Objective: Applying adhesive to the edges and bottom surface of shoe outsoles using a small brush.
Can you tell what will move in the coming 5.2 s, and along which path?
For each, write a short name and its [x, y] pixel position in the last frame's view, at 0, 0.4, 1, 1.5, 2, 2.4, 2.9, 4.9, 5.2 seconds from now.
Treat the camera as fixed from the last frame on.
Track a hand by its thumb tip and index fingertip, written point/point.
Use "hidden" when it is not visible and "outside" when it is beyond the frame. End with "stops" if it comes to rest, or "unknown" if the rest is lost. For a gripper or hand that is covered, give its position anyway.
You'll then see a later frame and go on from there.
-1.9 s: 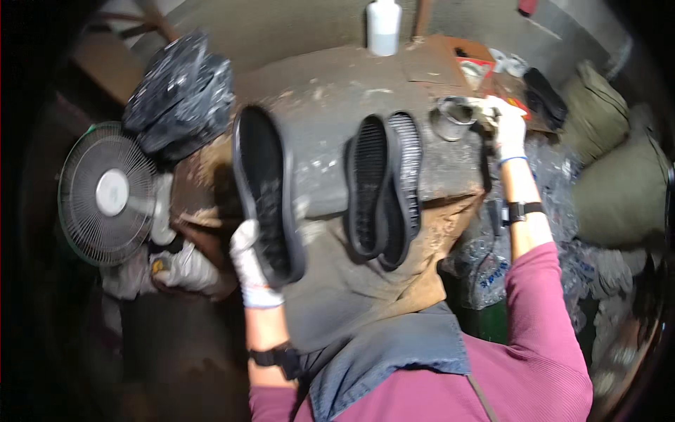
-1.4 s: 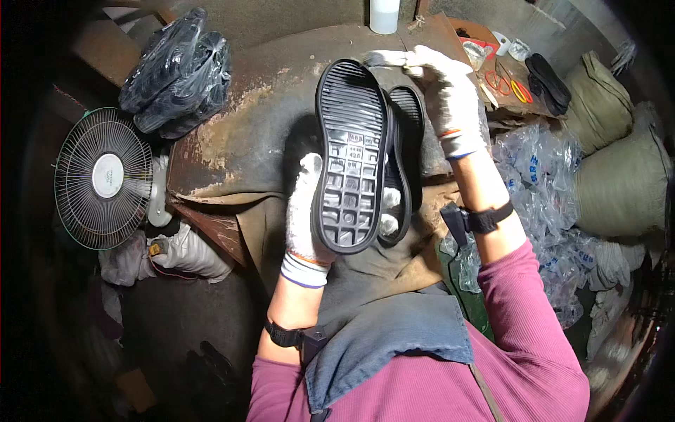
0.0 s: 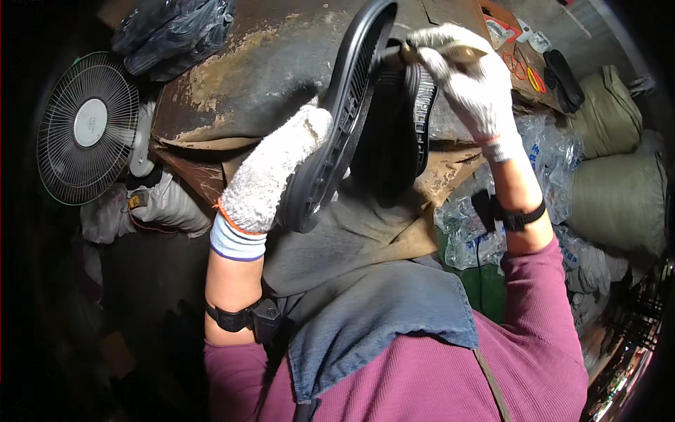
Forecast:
black rubber shoe outsole: [343, 116] [331, 141] [321, 149] [306, 153] [275, 120] [206, 133] [275, 115] [370, 114] [350, 124]
small wooden-handled glue brush: [427, 53] [406, 45] [383, 52] [326, 79] [290, 188] [317, 178] [312, 117] [437, 31] [372, 72]
left hand: [302, 132]/[315, 111] [280, 145]/[329, 146] [265, 133]/[349, 138] [256, 143]/[338, 145] [233, 138]/[283, 105] [161, 168]/[236, 105] [253, 137]/[266, 122] [313, 106]/[376, 114] [303, 113]/[370, 121]
right hand: [413, 55]/[410, 42] [392, 54]/[388, 43] [371, 53]/[369, 42] [329, 81]/[322, 69] [305, 205]/[285, 193] [327, 176]/[319, 159] [295, 139]/[302, 123] [454, 37]/[444, 24] [390, 70]/[380, 58]

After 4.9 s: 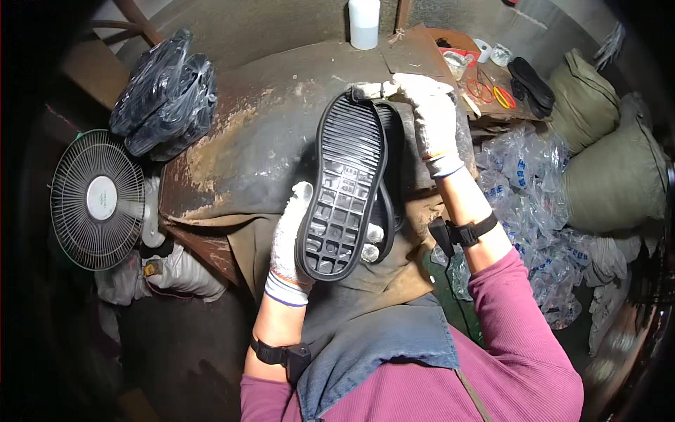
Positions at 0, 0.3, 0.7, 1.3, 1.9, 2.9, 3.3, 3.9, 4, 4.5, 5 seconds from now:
black rubber shoe outsole: [343, 185] [327, 197] [287, 176] [307, 192] [310, 218] [288, 221] [250, 206] [276, 201] [297, 216] [178, 376] hidden
small wooden-handled glue brush: [390, 90] [337, 148] [322, 238] [357, 130] [317, 124] [293, 189] [289, 274] [329, 206] [360, 161] [315, 162] [383, 104]
left hand: [293, 187]/[349, 183] [287, 193]/[344, 190] [271, 185]/[319, 169] [271, 204]/[303, 196] [263, 216]/[329, 215] [255, 225]/[309, 212] [224, 221]/[261, 198] [287, 241]/[278, 230] [309, 251]/[301, 233] [190, 404]/[184, 366] [318, 219]/[318, 209]
right hand: [406, 92]/[396, 81] [351, 144]/[341, 133] [332, 243]/[321, 230] [350, 135]/[342, 126] [310, 128]/[305, 120] [298, 190]/[290, 176] [308, 280]/[294, 268] [314, 224]/[307, 209] [342, 181]/[336, 169] [327, 153]/[320, 147] [415, 112]/[405, 98]

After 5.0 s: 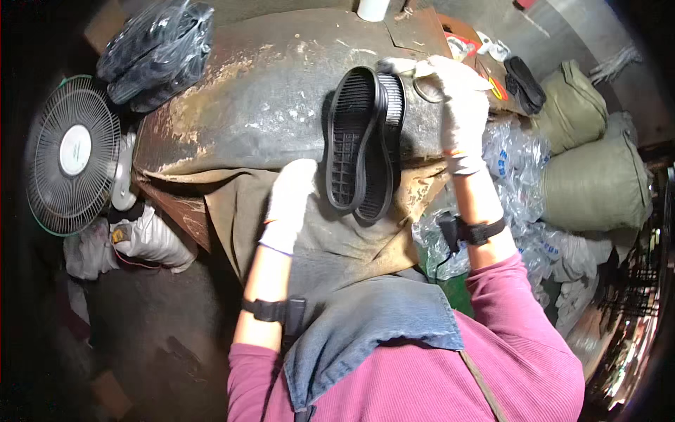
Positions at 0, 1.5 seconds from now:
small wooden-handled glue brush: [413, 68] [463, 58]
black rubber shoe outsole: [350, 138] [362, 97]
left hand: [315, 178]/[314, 169] [310, 105]/[385, 98]
right hand: [444, 80]/[434, 66] [468, 69]/[463, 60]

